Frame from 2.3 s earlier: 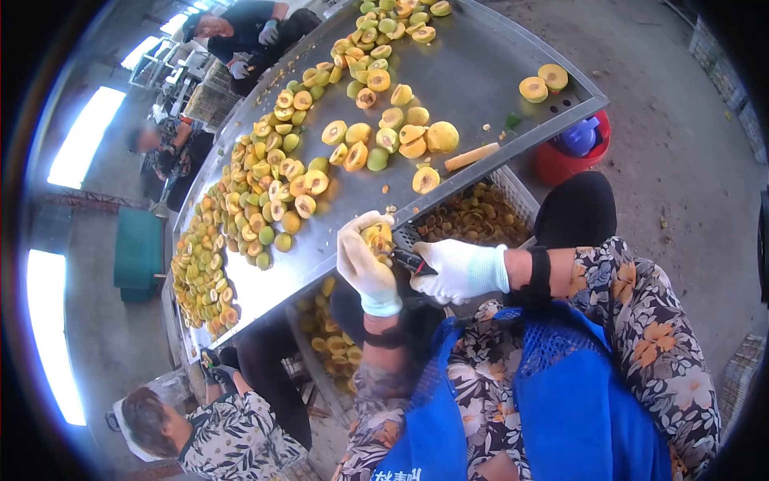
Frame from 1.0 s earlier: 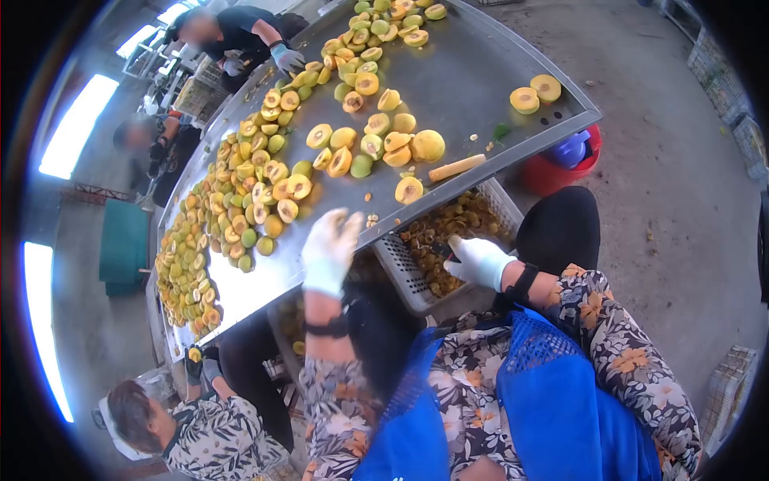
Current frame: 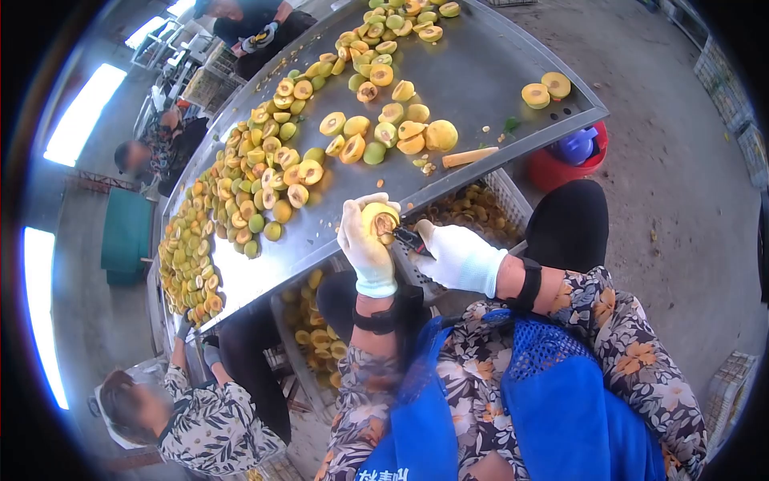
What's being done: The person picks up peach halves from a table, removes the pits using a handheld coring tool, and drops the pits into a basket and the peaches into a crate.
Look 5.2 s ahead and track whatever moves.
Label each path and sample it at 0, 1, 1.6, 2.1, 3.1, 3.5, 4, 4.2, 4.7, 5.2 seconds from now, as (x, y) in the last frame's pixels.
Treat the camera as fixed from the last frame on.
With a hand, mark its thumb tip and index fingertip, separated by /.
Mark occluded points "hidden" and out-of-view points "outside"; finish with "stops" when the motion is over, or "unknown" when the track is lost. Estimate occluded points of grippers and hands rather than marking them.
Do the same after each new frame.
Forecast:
black-handled coring tool: (411, 240) (405, 252) (411, 265) (445, 240) (379, 232) (370, 263) (368, 286) (375, 280) (468, 247) (459, 254)
yellow peach half: (380, 222) (381, 231) (322, 248) hidden hidden hidden hidden hidden hidden hidden
orange peach half: (352, 149) (352, 149) (352, 149) (352, 149) (350, 225) (345, 249) (350, 259) (353, 246) (284, 316) hidden
left hand: (346, 204)/(381, 198) (348, 206)/(388, 210) (299, 232)/(317, 228) (337, 151)/(334, 167) (324, 223)/(333, 204) (315, 252)/(323, 238) (318, 253)/(336, 234) (315, 246)/(336, 226) (256, 328)/(265, 305) (322, 352)/(316, 350)
right hand: (415, 257)/(427, 244) (414, 282)/(421, 287) (414, 290)/(414, 284) (443, 256)/(448, 258) (385, 250)/(394, 231) (376, 280)/(383, 261) (375, 310)/(386, 319) (377, 306)/(382, 305) (465, 257)/(474, 243) (462, 266)/(470, 253)

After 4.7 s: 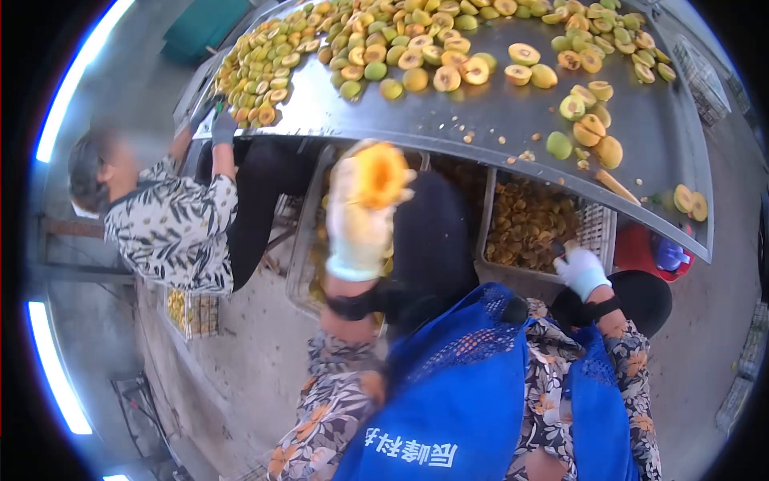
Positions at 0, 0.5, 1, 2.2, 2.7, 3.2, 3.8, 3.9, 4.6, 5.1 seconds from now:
black-handled coring tool: (560, 251) (550, 250) (549, 249) (570, 243) (572, 240) (574, 237) (573, 239) (575, 238) (575, 237) (554, 253)
left hand: (346, 164)/(371, 148) (354, 234)/(345, 228) (400, 197)/(395, 186) (315, 296)/(310, 287) (368, 317)/(359, 304) (365, 304)/(370, 289) (364, 275)/(361, 258) (381, 242)/(365, 216) (326, 257)/(327, 258) (390, 108)/(383, 90)
right hand: (553, 256)/(564, 251) (545, 261)/(557, 257) (538, 260)/(549, 254) (558, 251)/(566, 249) (561, 249)/(566, 250) (563, 247)/(567, 247) (563, 246)/(566, 246) (564, 246)/(568, 245) (563, 245)/(568, 244) (547, 263)/(553, 262)

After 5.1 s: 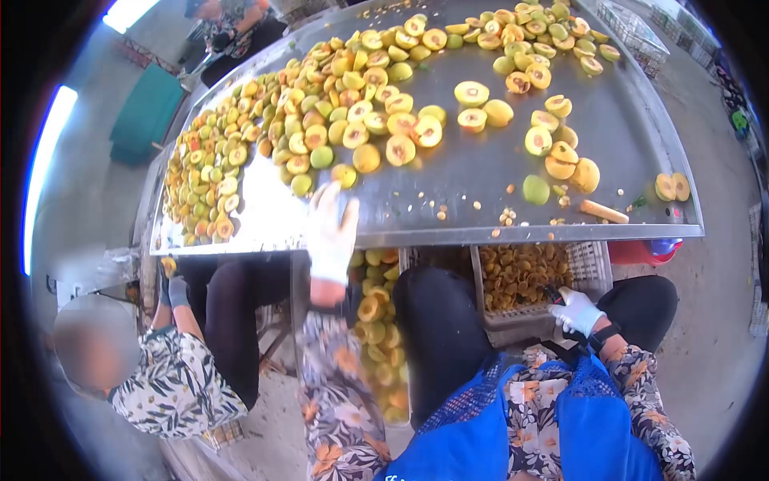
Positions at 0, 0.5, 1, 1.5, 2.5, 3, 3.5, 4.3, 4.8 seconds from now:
black-handled coring tool: (554, 295) (552, 290) (506, 299) (514, 311) (524, 309) (530, 302) (523, 312) (556, 290) (563, 280)
golden peach half: (367, 158) (364, 186) (443, 267) (483, 282) (494, 278) (498, 273) (501, 279) (369, 281) hidden
left hand: (351, 210)/(337, 190) (376, 190)/(364, 175) (407, 250)/(455, 231) (467, 274)/(495, 249) (481, 259)/(498, 250) (482, 260)/(502, 249) (488, 258)/(508, 258) (361, 251)/(367, 253) (405, 150)/(381, 137)
right hand: (550, 308)/(555, 302) (549, 306)/(557, 298) (512, 325)/(519, 298) (520, 335)/(528, 318) (522, 338)/(530, 336) (527, 335)/(526, 337) (517, 339)/(520, 331) (542, 288)/(535, 302) (554, 288)/(552, 300)

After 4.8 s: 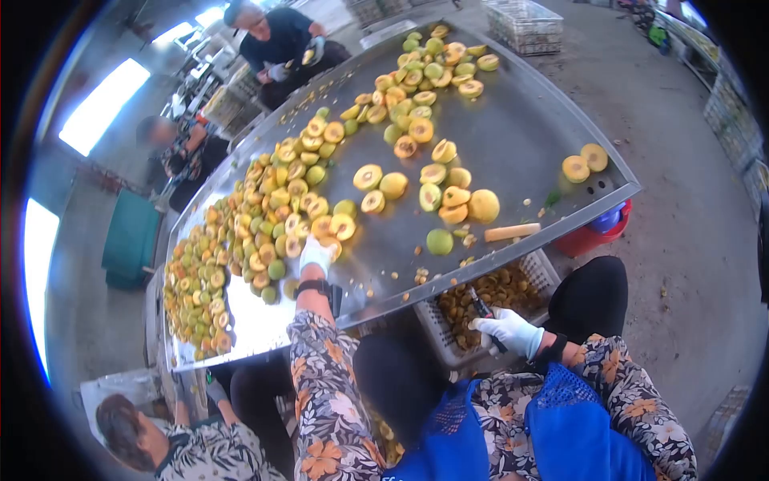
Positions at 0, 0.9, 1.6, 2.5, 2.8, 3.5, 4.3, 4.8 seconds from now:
black-handled coring tool: (483, 313) (414, 323) (434, 342) (485, 314) (472, 312) (386, 364) (452, 372) (498, 326)
yellow peach half: (329, 248) (390, 315) (418, 317) hidden hidden hidden hidden hidden
yellow-green peach half: (292, 289) (292, 289) (292, 289) (290, 290) (301, 284) (358, 352) (444, 338) hidden
left hand: (333, 245)/(314, 239) (353, 300)/(383, 290) (378, 301)/(413, 293) (290, 296)/(275, 290) (309, 287)/(300, 275) (317, 350)/(351, 328) (397, 330)/(432, 328) (346, 416)/(346, 413)
right hand: (473, 324)/(480, 333) (421, 342)/(431, 328) (436, 367)/(451, 371) (480, 320)/(475, 328) (466, 328)/(470, 332) (391, 379)/(404, 361) (460, 389)/(470, 398) (501, 331)/(496, 345)

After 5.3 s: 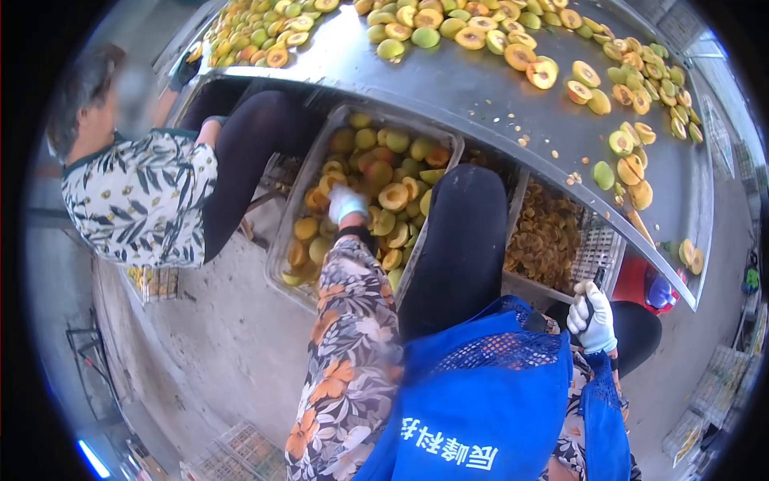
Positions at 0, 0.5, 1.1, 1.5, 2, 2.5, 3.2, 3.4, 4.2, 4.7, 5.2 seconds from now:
black-handled coring tool: (598, 277) (587, 271) (596, 281) (587, 275) (593, 278) (594, 277) (597, 282) (590, 274) (622, 253) (614, 256) (614, 263)
yellow-orange peach half: (542, 75) (542, 75) (542, 75) (542, 75) (542, 75) (542, 75) (542, 75) (542, 75) (593, 165) (611, 218) (608, 224)
left hand: (362, 192)/(341, 190) (331, 268)/(317, 263) (324, 186)/(321, 189) (363, 287)/(365, 282) (377, 287)/(367, 262) (347, 298)/(345, 272) (352, 235)/(338, 226) (479, 86)/(471, 71) (608, 138)/(609, 162) (626, 192)/(627, 198) (620, 203)/(617, 200)
right hand: (593, 284)/(579, 290) (584, 279)/(571, 286) (592, 286)/(580, 292) (584, 280)/(571, 287) (591, 283)/(575, 289) (589, 281)/(575, 288) (590, 289)/(578, 293) (583, 286)/(577, 292) (620, 270)/(614, 264) (612, 270)/(604, 267) (606, 281)/(593, 287)

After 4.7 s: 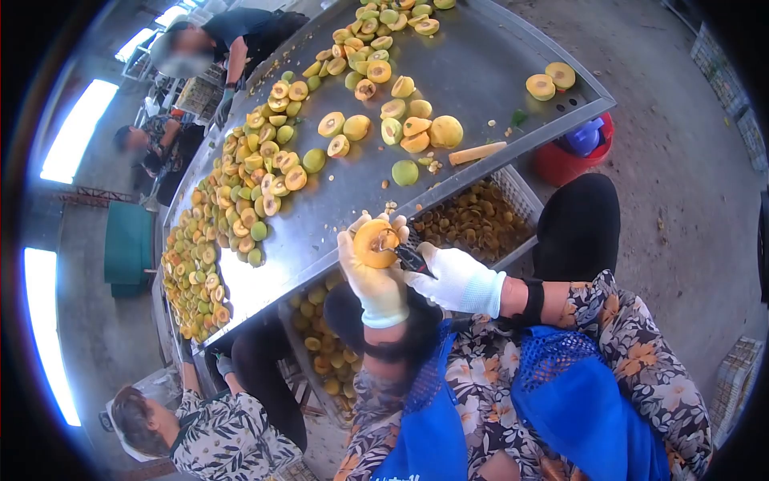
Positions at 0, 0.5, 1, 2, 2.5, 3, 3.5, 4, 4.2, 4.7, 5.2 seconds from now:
black-handled coring tool: (408, 257) (413, 262) (410, 257) (421, 273) (467, 237) (460, 239) (462, 239) (462, 249) (451, 228) (414, 239) (424, 258)
yellow-orange peach half: (376, 243) (388, 241) (384, 244) (406, 244) (297, 351) hidden hidden hidden hidden hidden hidden
green peach half: (405, 172) (405, 172) (405, 172) (405, 172) (405, 172) (405, 172) (405, 172) (410, 168) (383, 168) (388, 225) (404, 227)
left hand: (343, 236)/(367, 218) (355, 240)/(372, 222) (353, 228)/(380, 220) (361, 230)/(402, 219) (277, 351)/(286, 337) (354, 379)/(352, 381) (302, 343)/(296, 339) (418, 173)/(405, 156) (373, 164)/(386, 151) (351, 208)/(391, 200) (365, 205)/(406, 205)
right hand: (407, 275)/(422, 264) (412, 285)/(423, 291) (414, 281)/(426, 269) (419, 292)/(421, 292) (466, 253)/(476, 252) (459, 257)/(469, 253) (461, 256)/(473, 256) (463, 263)/(474, 252) (453, 251)/(465, 235) (417, 259)/(428, 245) (433, 287)/(444, 297)

